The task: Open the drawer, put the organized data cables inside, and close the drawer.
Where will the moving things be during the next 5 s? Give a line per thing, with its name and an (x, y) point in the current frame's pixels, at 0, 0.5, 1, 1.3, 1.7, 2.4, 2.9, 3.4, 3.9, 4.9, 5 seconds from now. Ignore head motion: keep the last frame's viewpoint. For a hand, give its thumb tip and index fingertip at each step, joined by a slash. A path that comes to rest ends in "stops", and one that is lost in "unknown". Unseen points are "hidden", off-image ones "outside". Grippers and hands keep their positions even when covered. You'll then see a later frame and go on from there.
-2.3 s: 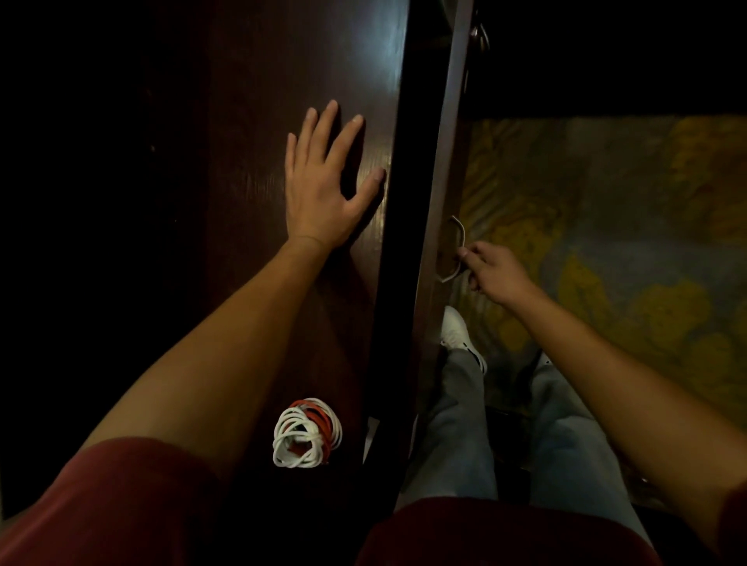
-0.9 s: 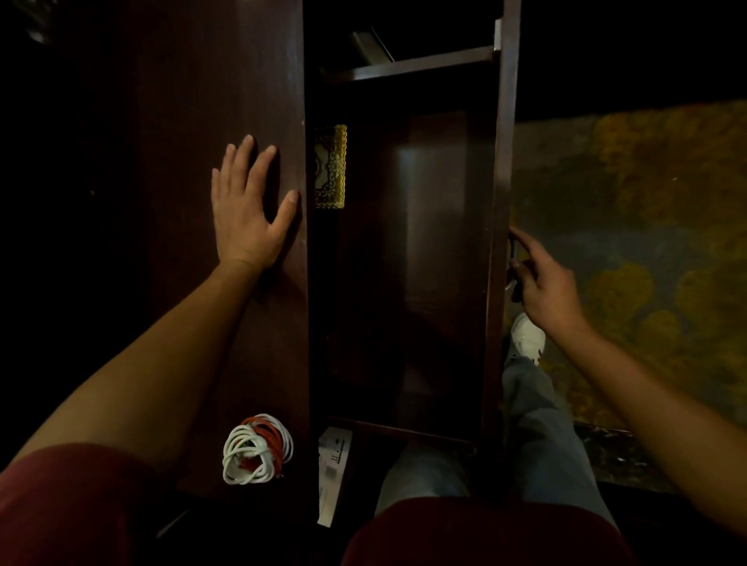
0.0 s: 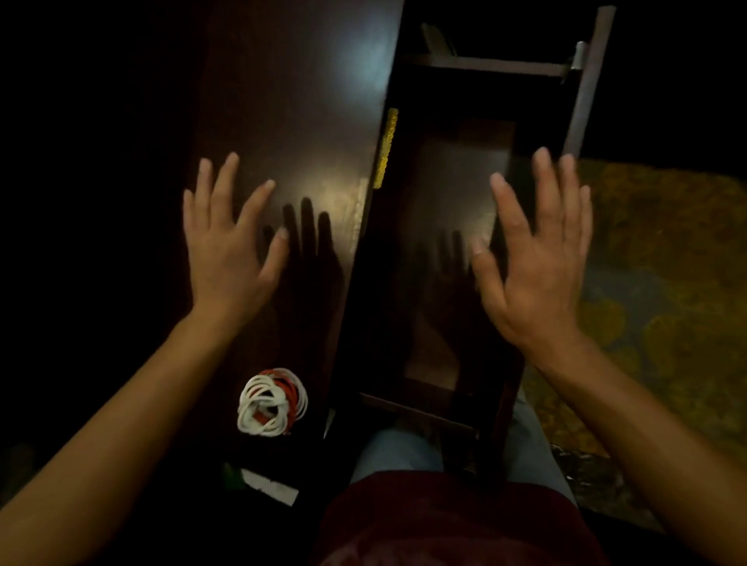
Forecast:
bundle of coiled white and red cables: (272, 403) (272, 403) (269, 400) (268, 401) (270, 402) (310, 345) (395, 283) (411, 267) (416, 268) (425, 269) (427, 269)
left hand: (278, 229)/(264, 183) (218, 370)/(206, 344) (235, 418)/(227, 384) (248, 412)/(243, 385) (246, 403)/(249, 387) (279, 347)/(284, 329) (370, 283)/(373, 270) (392, 262)/(393, 257) (406, 259)/(409, 260) (414, 266)/(411, 264) (414, 267)/(411, 263)
right hand: (479, 234)/(504, 175) (303, 357)/(306, 307) (257, 409)/(270, 350) (263, 409)/(267, 358) (268, 410)/(278, 358) (315, 353)/(321, 305) (404, 286)/(404, 252) (413, 261)/(415, 239) (416, 261)/(424, 244) (435, 270)/(429, 249) (435, 270)/(430, 250)

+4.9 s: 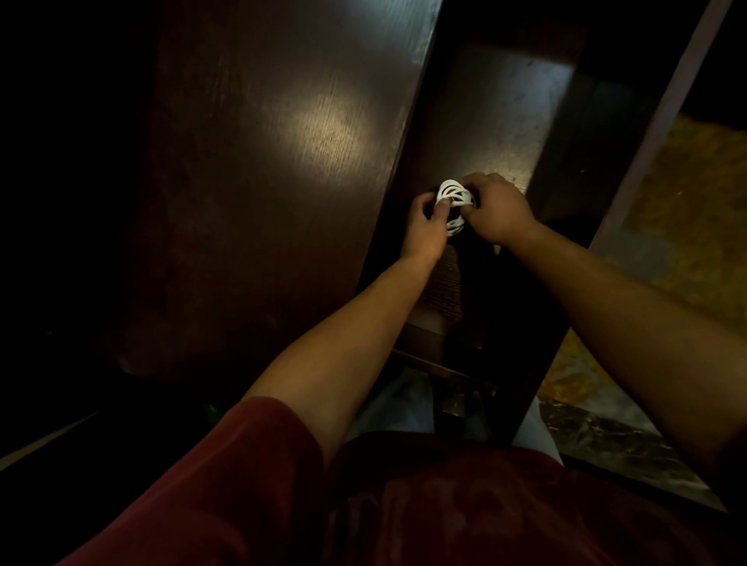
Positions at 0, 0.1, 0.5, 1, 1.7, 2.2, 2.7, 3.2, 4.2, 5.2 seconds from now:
dark wooden drawer: (519, 169) (519, 169) (519, 169) (519, 169) (519, 169) (519, 169) (506, 175) (486, 166) (425, 147) (409, 143)
bundle of coiled white and red cables: (454, 207) (456, 207) (454, 209) (451, 208) (472, 209) (472, 209) (472, 209) (472, 209) hidden hidden
left hand: (444, 202)/(437, 200) (443, 203)/(437, 199) (442, 203)/(436, 201) (445, 205)/(438, 202) (444, 190)/(441, 140) (348, 146)/(336, 86) (327, 115)/(315, 52) (319, 111)/(302, 49) stops
right hand: (465, 209)/(460, 184) (464, 209)/(460, 185) (465, 208)/(458, 187) (462, 208)/(456, 189) (605, 213)/(637, 157) (595, 235)/(610, 212) (606, 212)/(584, 211) (574, 197)/(558, 202) (477, 170)/(467, 175) (422, 152)/(416, 155)

